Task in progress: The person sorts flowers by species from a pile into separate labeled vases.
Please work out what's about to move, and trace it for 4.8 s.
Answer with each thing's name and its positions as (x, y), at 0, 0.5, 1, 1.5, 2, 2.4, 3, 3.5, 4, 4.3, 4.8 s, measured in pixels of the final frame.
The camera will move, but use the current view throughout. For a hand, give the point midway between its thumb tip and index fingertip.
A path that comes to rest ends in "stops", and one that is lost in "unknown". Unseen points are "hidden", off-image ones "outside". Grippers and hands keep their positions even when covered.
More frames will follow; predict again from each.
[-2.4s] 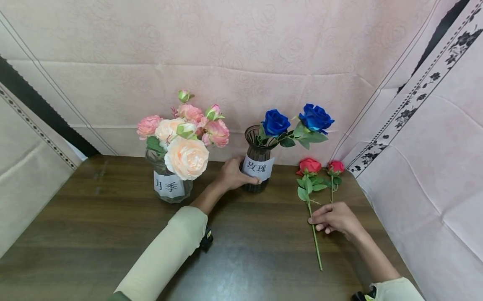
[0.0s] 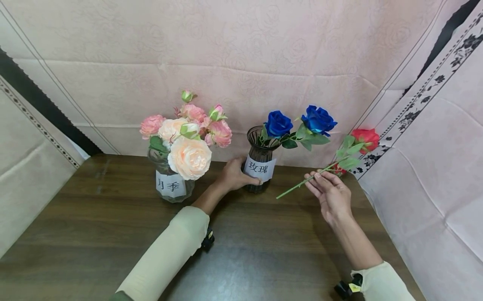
large long-stemmed red rose: (342, 160) (352, 159) (362, 152) (363, 140) (359, 125) (352, 113) (320, 111) (322, 117) stops
right hand: (315, 173) (315, 169) (324, 156) (325, 141) (310, 133) (304, 129) (282, 139) (279, 145) (282, 162) (292, 167) (315, 174)

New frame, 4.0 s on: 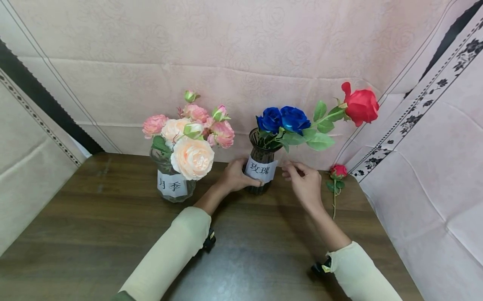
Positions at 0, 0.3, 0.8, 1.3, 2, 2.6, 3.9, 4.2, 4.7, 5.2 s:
small short-stemmed red rose: (335, 185) (335, 185) (335, 185) (335, 185) (335, 185) (336, 186) (351, 165) (352, 162) (354, 150) (347, 140)
right hand: (283, 163) (294, 168) (316, 175) (330, 184) (336, 200) (332, 201) (326, 175) (325, 168) (323, 155) (313, 142)

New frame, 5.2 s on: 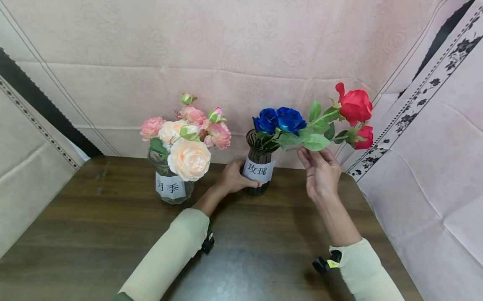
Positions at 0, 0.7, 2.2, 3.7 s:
small short-stemmed red rose: (340, 139) (322, 138) (301, 136) (300, 136)
right hand: (309, 142) (288, 142) (280, 146) (289, 167)

